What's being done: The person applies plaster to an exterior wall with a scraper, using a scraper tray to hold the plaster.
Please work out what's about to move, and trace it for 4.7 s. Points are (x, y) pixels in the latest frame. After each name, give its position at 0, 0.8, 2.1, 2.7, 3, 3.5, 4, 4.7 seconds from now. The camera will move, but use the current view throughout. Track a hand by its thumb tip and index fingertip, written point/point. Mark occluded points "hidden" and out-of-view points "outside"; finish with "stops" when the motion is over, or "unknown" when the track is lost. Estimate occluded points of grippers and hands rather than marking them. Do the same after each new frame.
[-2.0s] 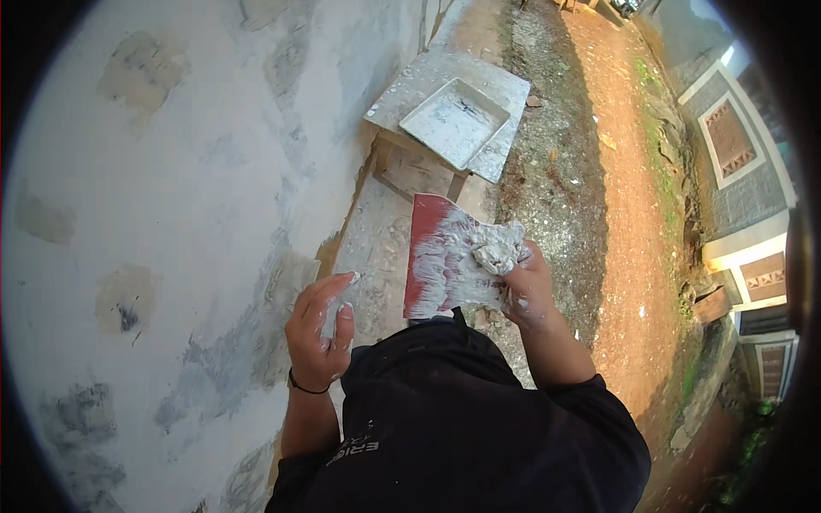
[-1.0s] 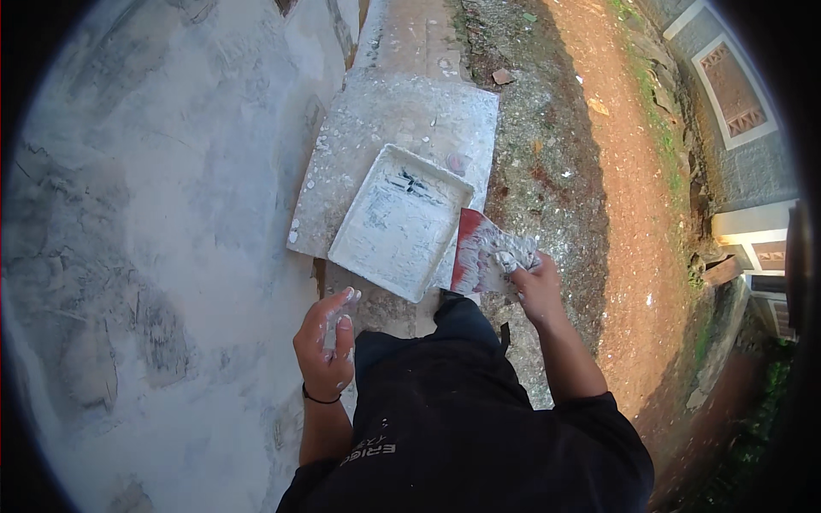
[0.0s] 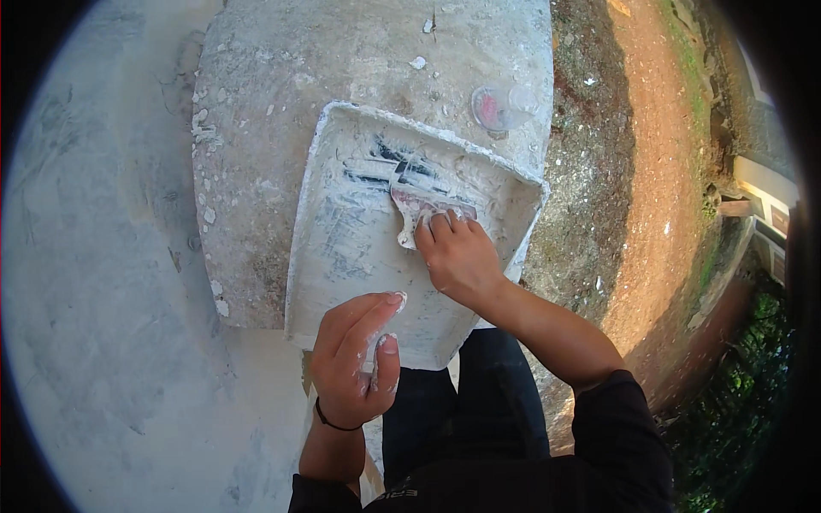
red plaster-covered scraper: (430, 214) (438, 212) (441, 203) (435, 214) (389, 238) (557, 369) (750, 436) hidden
left hand: (386, 335)/(393, 300) (423, 287)/(444, 248) (411, 277)/(424, 234) (385, 295)/(400, 253) (320, 336)/(326, 301) outside unknown
right hand: (434, 251)/(425, 227) (433, 244)/(434, 234) (429, 235)/(431, 214) (428, 247)/(430, 237) (412, 266)/(411, 258) (586, 361)/(564, 328) unknown

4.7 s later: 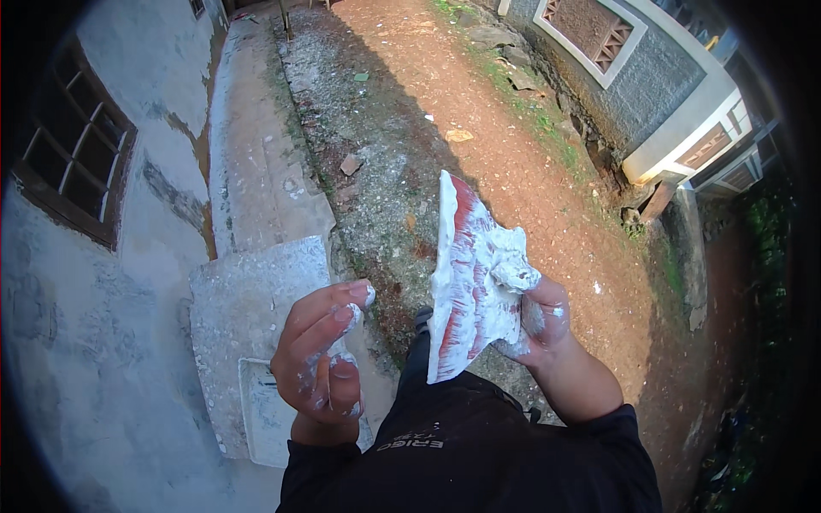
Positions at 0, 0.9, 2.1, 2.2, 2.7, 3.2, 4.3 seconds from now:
red plaster-covered scraper: (480, 278) (371, 48) (198, 81) (190, 91) (188, 180) (171, 204) (159, 194)
left hand: (348, 363)/(344, 305) (354, 45)/(348, 43) (167, 79)/(165, 81) (160, 87)/(159, 89) (154, 143)/(157, 143) (163, 167)/(167, 166) (159, 162)/(162, 160)
right hand: (515, 271)/(469, 240) (380, 40)/(363, 44) (201, 75)/(194, 85) (193, 85)/(188, 93) (191, 177)/(191, 181) (165, 207)/(167, 207) (155, 194)/(157, 196)

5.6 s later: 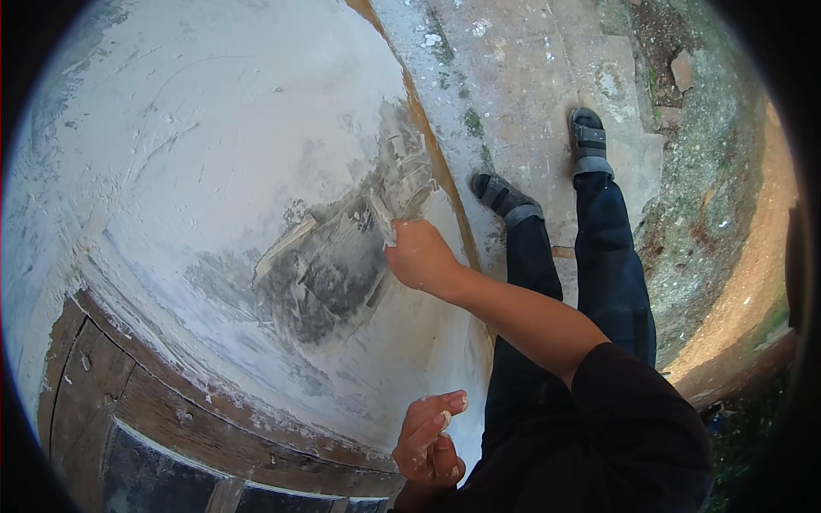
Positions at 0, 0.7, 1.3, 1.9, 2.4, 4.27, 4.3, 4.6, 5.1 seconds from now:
red plaster-covered scraper: (384, 219) (392, 233) (309, 342) (327, 263) (370, 267) (342, 266) (334, 272) (291, 341) (437, 204)
left hand: (443, 433)/(441, 412) (430, 439)/(430, 418) (429, 438)/(434, 423) (417, 449)/(420, 440) (443, 482)/(432, 453) (390, 485)/(373, 469) (389, 486)/(373, 470) (382, 495)/(365, 480) (425, 413)/(418, 385)
right hand: (389, 250)/(396, 242) (394, 266)/(395, 252) (334, 382)/(332, 358) (329, 308)/(337, 295) (369, 307)/(375, 289) (347, 298)/(358, 287) (338, 306)/(351, 296) (305, 390)/(316, 368) (447, 221)/(441, 219)

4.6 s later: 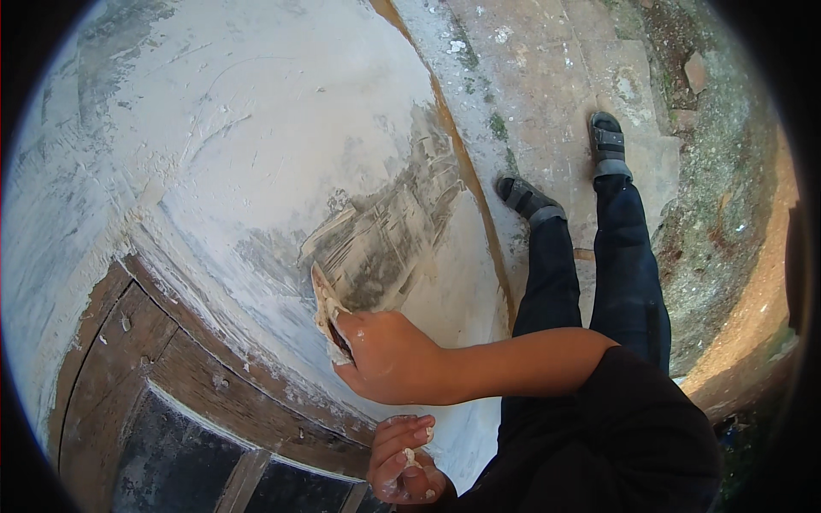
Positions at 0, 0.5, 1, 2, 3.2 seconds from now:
red plaster-covered scraper: (331, 317) (468, 200) (416, 236) (456, 195) (403, 207)
left hand: (411, 467)/(398, 448) (458, 384)/(453, 355) (477, 339)/(470, 303) (472, 326)/(479, 295) (440, 283)/(428, 242)
right hand: (341, 364)/(354, 344) (477, 215)/(472, 214) (427, 269)/(428, 259) (461, 212)/(460, 203) (413, 234)/(414, 229)

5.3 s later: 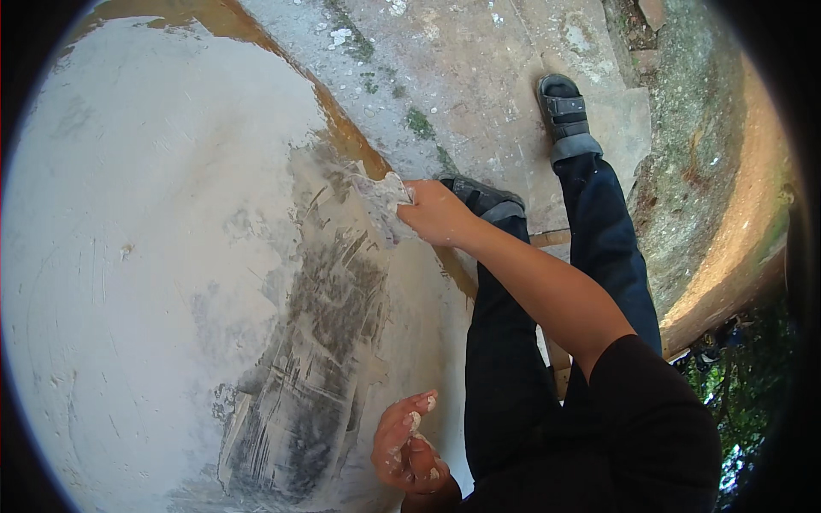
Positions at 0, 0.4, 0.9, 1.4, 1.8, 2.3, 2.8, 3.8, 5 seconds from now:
red plaster-covered scraper: (384, 201) (314, 212) (370, 179) (333, 299) (378, 210) (323, 360) (361, 218) hidden (694, 502)
right hand: (396, 212)/(392, 209) (324, 243)/(333, 235) (374, 193)/(375, 185) (354, 317)/(354, 305) (386, 232)/(389, 226) (348, 379)/(346, 362) (359, 217)/(370, 209) unknown

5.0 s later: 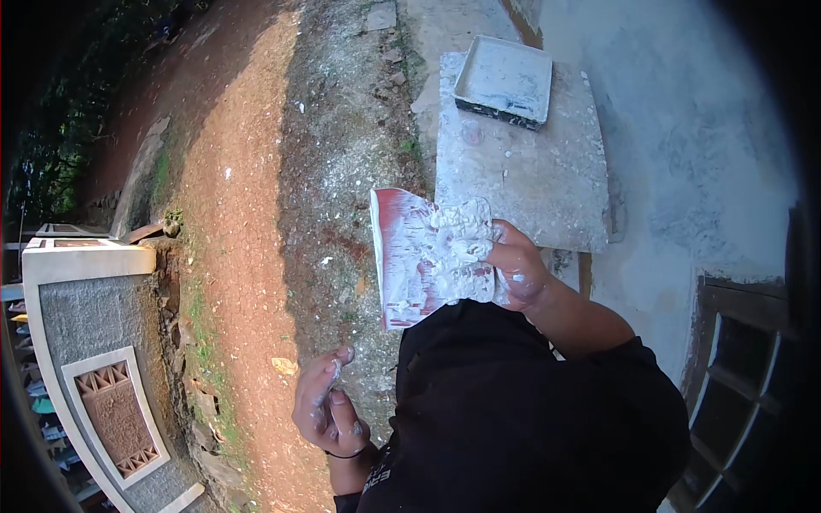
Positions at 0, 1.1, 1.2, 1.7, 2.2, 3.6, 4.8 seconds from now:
red plaster-covered scraper: (434, 256) (363, 76) (348, 84) (419, 79) (499, 83) (491, 109) (485, 94)
left hand: (332, 390)/(325, 356) (265, 65)/(276, 60) (271, 48)/(282, 44) (354, 15)/(364, 18) outside/(460, 3) (494, 22)/(493, 30) (487, 23)/(487, 31)
right hand: (466, 245)/(436, 220) (363, 82)/(375, 75) (354, 88)/(368, 82) (417, 81)/(426, 86) (497, 83)/(499, 92) (482, 97)/(485, 108) (479, 85)/(481, 94)

